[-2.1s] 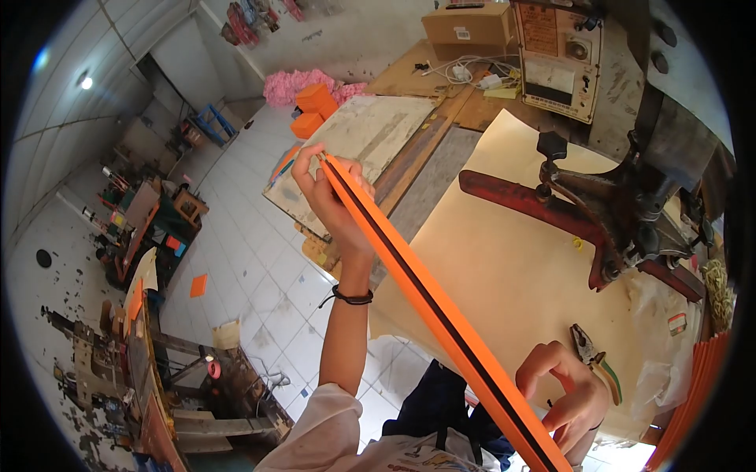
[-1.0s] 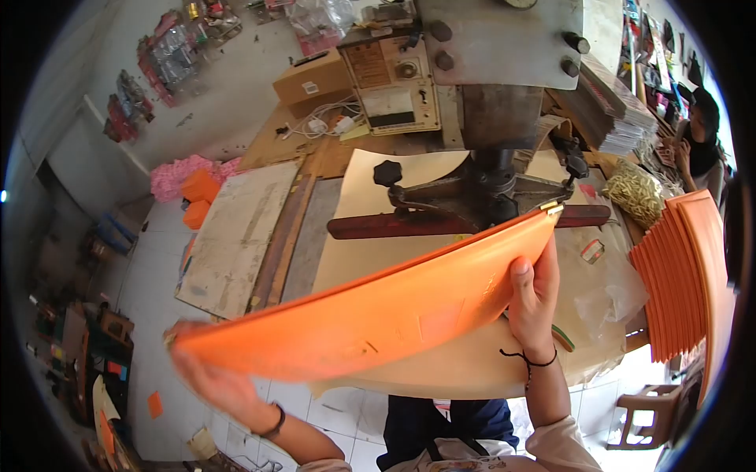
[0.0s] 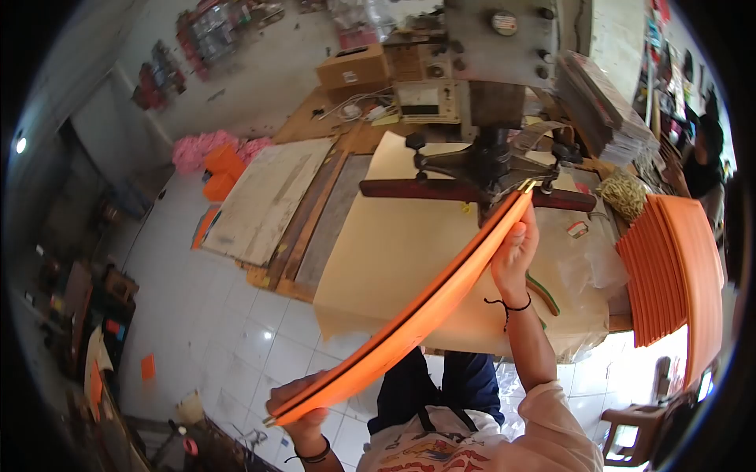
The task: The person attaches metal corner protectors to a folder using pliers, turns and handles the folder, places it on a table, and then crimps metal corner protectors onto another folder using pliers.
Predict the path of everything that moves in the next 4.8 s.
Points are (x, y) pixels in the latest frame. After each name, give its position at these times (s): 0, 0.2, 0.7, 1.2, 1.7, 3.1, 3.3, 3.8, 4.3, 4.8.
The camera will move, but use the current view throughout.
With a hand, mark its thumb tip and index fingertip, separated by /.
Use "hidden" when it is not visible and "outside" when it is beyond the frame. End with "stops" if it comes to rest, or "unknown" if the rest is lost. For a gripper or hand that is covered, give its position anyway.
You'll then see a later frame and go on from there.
orange folder with gold corners: (419, 316) (397, 326) outside hidden hidden hidden hidden hidden hidden hidden
left hand: (326, 411)/(300, 370) (314, 423)/(296, 400) outside unknown
right hand: (520, 227)/(501, 192) (471, 255)/(459, 217) (448, 324)/(439, 297) (455, 333)/(437, 299) (459, 335)/(438, 302) outside outside outside outside outside

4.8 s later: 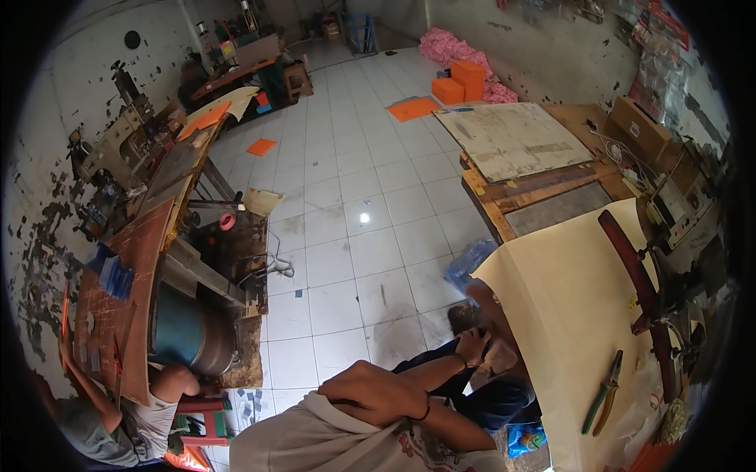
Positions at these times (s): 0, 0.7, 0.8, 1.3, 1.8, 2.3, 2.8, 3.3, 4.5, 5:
right hand: (337, 407)/(323, 398) (343, 415)/(332, 402) (344, 414)/(333, 402) (336, 420)/(317, 400) (340, 419)/(321, 403) (347, 417)/(338, 401) (332, 429)/(324, 414) (476, 307)/(450, 330) (529, 328)/(533, 329) (548, 306)/(549, 312)

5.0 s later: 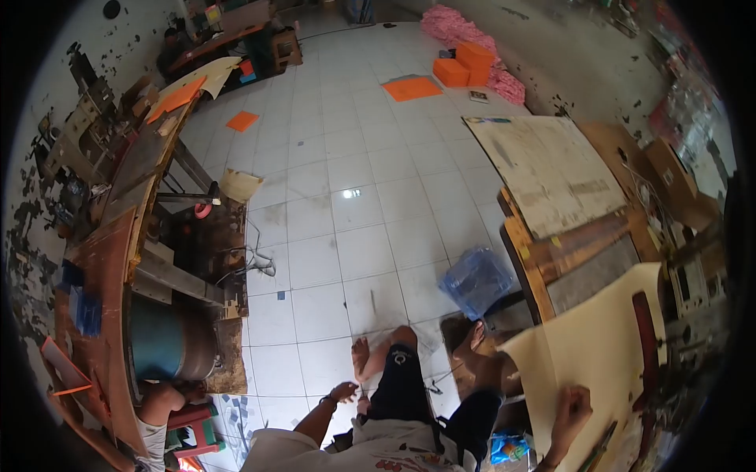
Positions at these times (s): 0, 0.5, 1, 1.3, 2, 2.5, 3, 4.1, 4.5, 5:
orange folder with gold corners: (177, 98) (177, 98) (177, 98) (177, 98) (177, 98) (176, 100) (163, 89) (101, 168) (49, 298) (29, 301)
left hand: (358, 387)/(360, 387) (365, 372)/(371, 369) (258, 387)/(267, 383) (215, 342)/(216, 342) (145, 211)/(134, 202) (146, 210)/(137, 200) (145, 209)/(136, 198) (82, 273)/(101, 256) unknown
right hand: (569, 391)/(569, 396) (557, 367)/(562, 372) (443, 321)/(452, 327) (337, 235)/(345, 246) (193, 101)/(197, 102) (194, 98)/(200, 102) (169, 83)/(170, 87) (147, 145)/(170, 141) (96, 252)/(128, 220) (110, 204)/(140, 188)

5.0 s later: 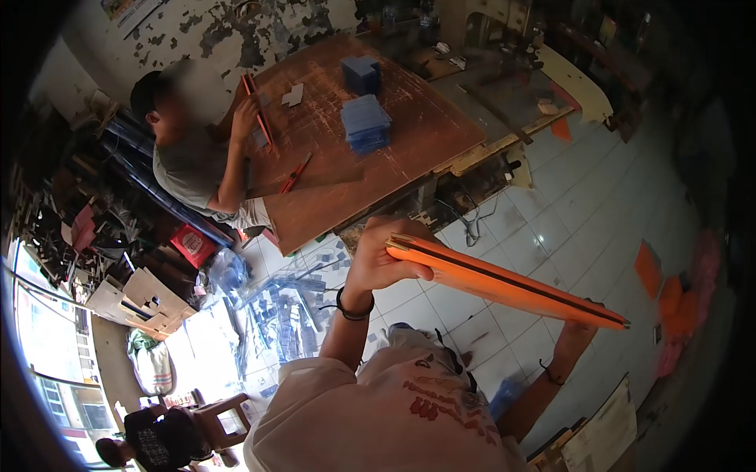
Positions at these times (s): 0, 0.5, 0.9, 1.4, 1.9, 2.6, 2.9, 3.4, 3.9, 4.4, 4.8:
orange folder with gold corners: (502, 283) (489, 302) (465, 298) (468, 297) (495, 294) (459, 302) (459, 303) (456, 305) (449, 299) (439, 309) (445, 314)
left hand: (430, 281)/(429, 244) (378, 223)/(410, 208) (375, 186)/(416, 189) (387, 183)/(426, 184) (388, 181)/(411, 180) (348, 204)/(364, 207) (352, 205)/(364, 202) (358, 206)/(360, 203) (366, 202)/(370, 199) (362, 215)/(368, 216) (373, 224)/(379, 227)
right hand: (575, 314)/(579, 305) (567, 402)/(588, 373) (496, 420)/(523, 386) (479, 403)/(516, 367) (563, 388)/(589, 348) (558, 385)/(581, 347) (557, 368)/(583, 340) (556, 356)/(581, 324) (559, 324)/(596, 310) (524, 306)/(553, 291) (512, 313)/(536, 298)

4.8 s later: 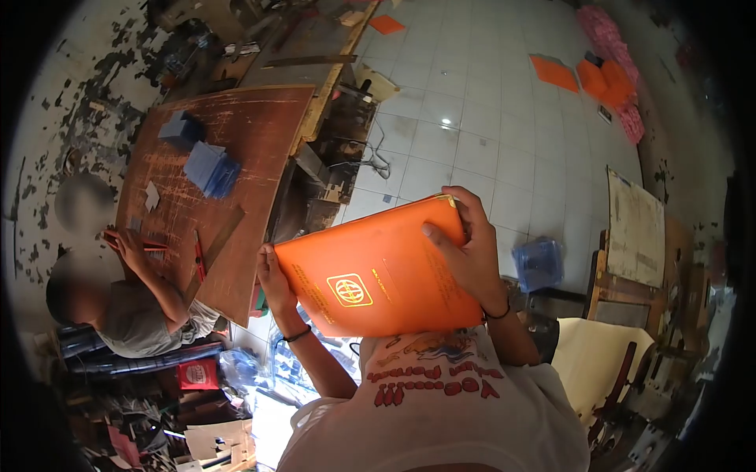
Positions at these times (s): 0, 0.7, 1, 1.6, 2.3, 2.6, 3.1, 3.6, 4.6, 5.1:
orange folder with gold corners: (380, 271) (386, 273) (376, 280) (353, 290) (343, 290) stops
left hand: (267, 249)/(275, 246) (272, 242)/(280, 240) (269, 246)/(275, 245) (252, 269)/(258, 269) stops
right hand: (429, 226)/(443, 191) (443, 222)/(456, 202) (440, 222)/(455, 201) (403, 213)/(415, 195) (391, 213)/(404, 194) (384, 212)/(397, 194) (383, 211)/(398, 193) (388, 212)/(400, 194) stops

